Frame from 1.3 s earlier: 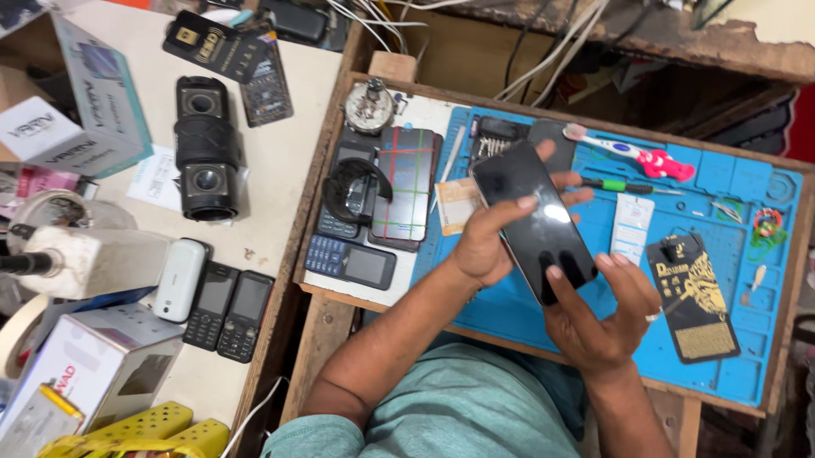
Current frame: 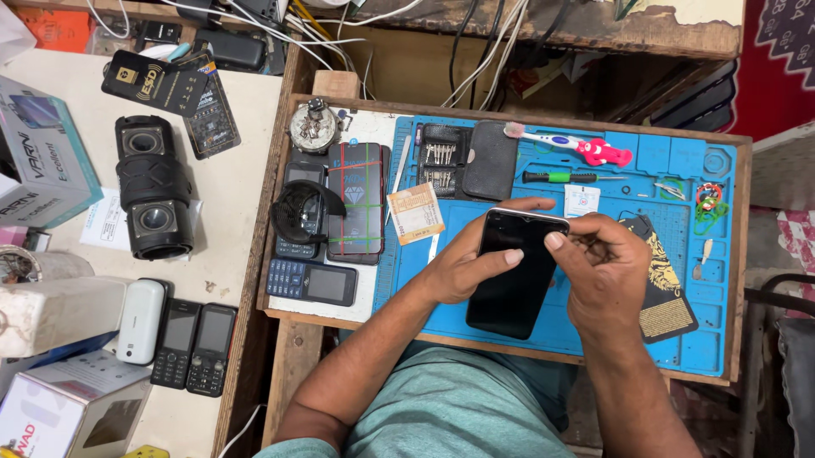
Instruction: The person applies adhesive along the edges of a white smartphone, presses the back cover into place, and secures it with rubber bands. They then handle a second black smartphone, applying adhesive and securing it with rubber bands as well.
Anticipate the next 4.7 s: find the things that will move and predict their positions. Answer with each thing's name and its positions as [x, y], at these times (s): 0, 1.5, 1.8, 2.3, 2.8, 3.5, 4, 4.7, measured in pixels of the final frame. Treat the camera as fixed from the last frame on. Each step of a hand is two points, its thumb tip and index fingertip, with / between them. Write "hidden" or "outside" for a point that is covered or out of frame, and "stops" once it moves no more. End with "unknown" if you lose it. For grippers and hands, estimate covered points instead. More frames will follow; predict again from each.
white smartphone with black screen: [516, 274] [555, 254] [557, 241] [423, 175] [438, 247] [514, 265] [529, 244] [519, 234]
T-7000 glue tube: [582, 204] [582, 204] [582, 204] [580, 230] [517, 217] [476, 212] [546, 236] [546, 236]
left hand: [518, 257]/[541, 206] [544, 240]/[543, 219] [539, 248]/[539, 228] [404, 176]/[413, 157] [417, 251]/[437, 212] [501, 266]/[513, 238] [509, 236]/[523, 220] [498, 229]/[513, 214]
right hand: [552, 239]/[558, 229] [593, 253]/[600, 241] [600, 225]/[600, 215] [562, 264]/[597, 229] [524, 261]/[546, 231] [522, 269]/[544, 239] [609, 257]/[630, 242] [608, 252]/[617, 242]

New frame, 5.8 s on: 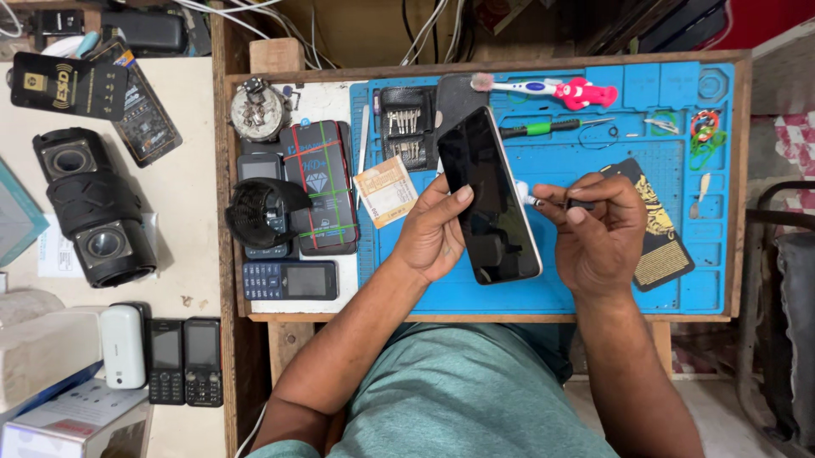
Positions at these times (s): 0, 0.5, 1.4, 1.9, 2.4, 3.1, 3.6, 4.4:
white smartphone with black screen: [490, 196] [490, 194] [496, 199] [505, 203] [526, 220] [540, 246] [538, 257] [382, 161]
T-7000 glue tube: [521, 192] [521, 192] [521, 192] [521, 192] [461, 175] [494, 188] [623, 176] [632, 166]
left hand: [466, 192]/[479, 169] [466, 189]/[479, 169] [479, 201]/[484, 174] [487, 207]/[491, 177] [511, 226]/[517, 194] [527, 258]/[532, 219] [527, 274]/[530, 244] [376, 171]/[371, 139]
right hand: [572, 204]/[580, 197] [552, 210]/[564, 200] [532, 203]/[540, 198] [546, 203]/[553, 202] [559, 218]/[557, 211] [567, 241]/[556, 232] [632, 226]/[639, 207] [627, 213]/[657, 194]

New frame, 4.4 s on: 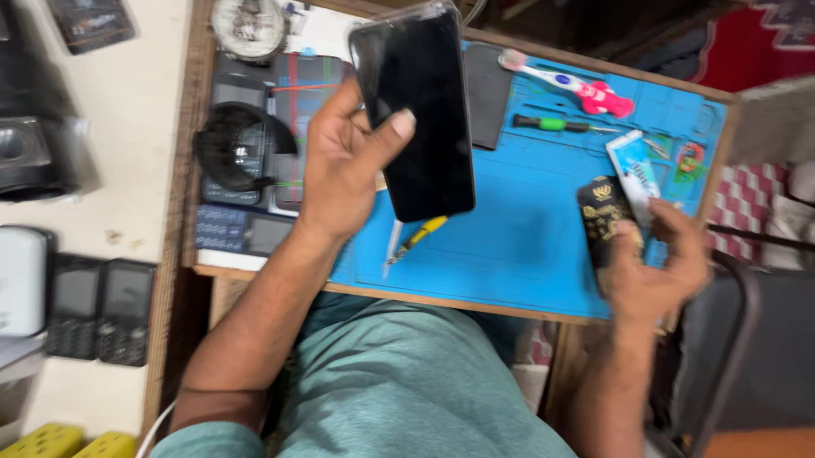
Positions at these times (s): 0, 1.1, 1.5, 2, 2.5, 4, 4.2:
white smartphone with black screen: [415, 112] [538, 215] [538, 215] [535, 207] [547, 219] [536, 186] [531, 222]
T-7000 glue tube: [635, 176] [653, 173] stops
green rubber band: hidden [712, 167] [724, 182] [665, 229] [617, 268] [557, 179] [557, 207]
left hand: [407, 121]/[407, 82] [532, 213]/[541, 194] [531, 211]/[537, 195] [528, 204]/[533, 186] [542, 217]/[546, 203] [551, 183]/[549, 153] [509, 182]/[575, 182]
right hand: [619, 219]/[650, 206] [719, 185]/[732, 180] [721, 190]/[726, 192] [547, 435]/[548, 429] [613, 282]/[610, 248] [537, 245]/[542, 222] [550, 272]/[529, 256]

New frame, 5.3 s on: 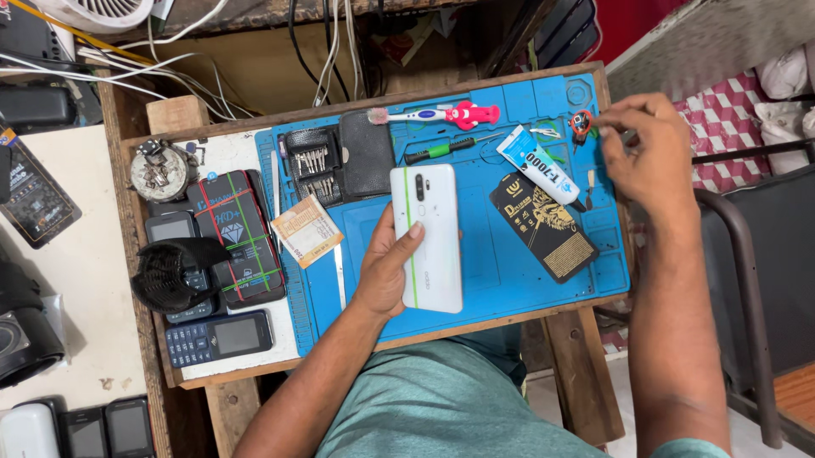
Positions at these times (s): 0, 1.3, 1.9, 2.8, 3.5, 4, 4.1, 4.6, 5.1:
white smartphone with black screen: [427, 238] [445, 239] [424, 222] [400, 204] [402, 207] [404, 209] [400, 210] [419, 231] [429, 235]
green rubber band: [410, 235] [431, 221] [402, 195] [389, 213] [391, 216] [391, 217] [387, 220] [408, 235] [416, 237]
red rubber band: [582, 123] [541, 256] [442, 209] [418, 196] [419, 199] [423, 202] [419, 204] [436, 226] [445, 233]
left hand: [421, 227]/[427, 197] [446, 244]/[439, 218] [420, 218]/[409, 197] [376, 203]/[404, 167] [348, 200]/[422, 172] [345, 200]/[421, 175] [342, 200]/[420, 175] [369, 212]/[446, 189] [402, 223]/[457, 202]
right hand: [595, 137]/[595, 122] [550, 265]/[529, 245] [452, 292]/[442, 245] [449, 270]/[460, 226] [461, 263]/[461, 226] [458, 266]/[462, 232] [455, 269]/[458, 234] [623, 142]/[618, 128] [606, 135]/[608, 129]

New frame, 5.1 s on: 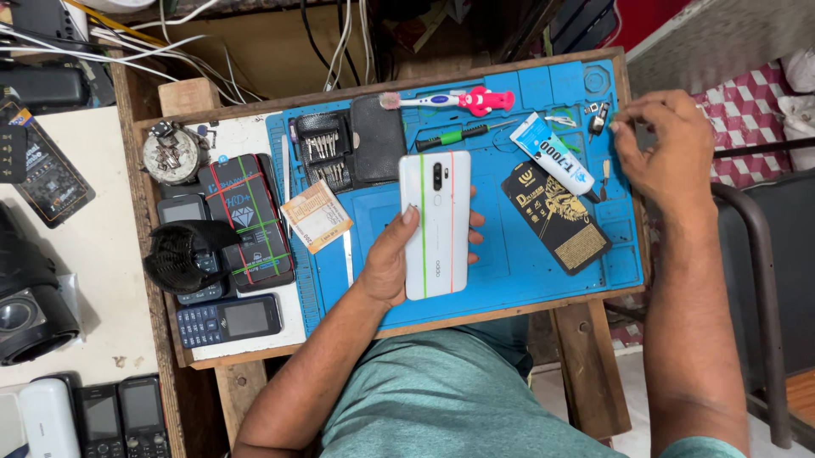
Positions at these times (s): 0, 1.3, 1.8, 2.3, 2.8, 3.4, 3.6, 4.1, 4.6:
white smartphone with black screen: [436, 224] [422, 232] [430, 229] [427, 228] [432, 235] [481, 251] [489, 255] [423, 218] [456, 233]
green rubber band: [423, 225] [413, 216] [421, 214] [422, 207] [429, 214] [423, 206] [421, 203] [416, 196] [444, 217]
red rubber band: [452, 223] [437, 225] [445, 228] [441, 230] [451, 228] [446, 224] [445, 222] [440, 218] [472, 234]
green rubber band: [616, 123] [557, 161] [553, 154] hidden hidden [494, 247] [498, 254] [566, 217] [555, 262]
left hand: [409, 210]/[465, 191] [433, 232]/[448, 205] [442, 231]/[456, 207] [436, 223]/[458, 211] [447, 242]/[462, 226] [464, 280]/[472, 267] [473, 281]/[479, 268] [433, 226]/[455, 207] [463, 253]/[482, 230]
right hand: [623, 126]/[626, 120] [557, 179]/[563, 150] [557, 157]/[561, 155] [512, 410]/[516, 400] [588, 393]/[580, 406] [492, 283]/[467, 220] [497, 296]/[479, 230] [677, 249]/[652, 265] [647, 300]/[543, 206]

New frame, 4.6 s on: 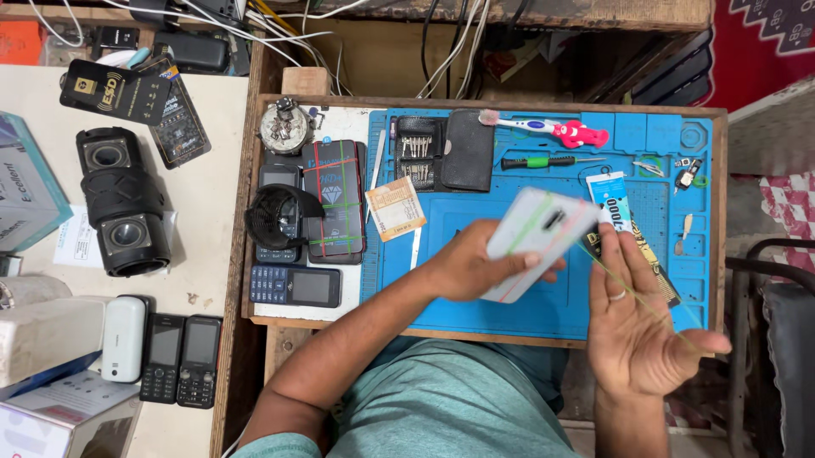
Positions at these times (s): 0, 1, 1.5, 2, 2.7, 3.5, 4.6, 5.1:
white smartphone with black screen: [535, 244] [540, 282] [533, 282] [531, 281] [517, 330] [501, 279] [482, 260] [473, 262]
green rubber band: [526, 226] [525, 275] [521, 277] [519, 275] [506, 326] [495, 271] [473, 254] [465, 255]
red rubber band: [550, 248] [549, 294] [544, 294] [542, 292] [528, 342] [513, 284] [494, 262] [486, 263]
green rubber band: [630, 290] [563, 257] [555, 260] [551, 259] [536, 310] [513, 259] [491, 237] [481, 238]
green rubber band: [700, 182] [700, 182] [700, 182] [700, 182] [700, 182] [700, 182] [686, 204] [641, 164]
small white and silver parts: [649, 168] [649, 168] [649, 168] [649, 168] [649, 168] [649, 168] [649, 168] [682, 160]
left hand: [540, 262]/[559, 247] [530, 223]/[584, 266] [519, 240]/[568, 271] [520, 230]/[567, 266] [523, 321]/[551, 325] [496, 309]/[521, 291] [481, 288]/[504, 265] [473, 288]/[495, 266]
right hand: [728, 341]/[624, 237] [590, 277]/[603, 234] [584, 278]/[600, 236] [583, 274]/[594, 234] [678, 199]/[675, 181] [727, 190]/[721, 173] [685, 204]/[684, 183] [650, 169]/[651, 161]

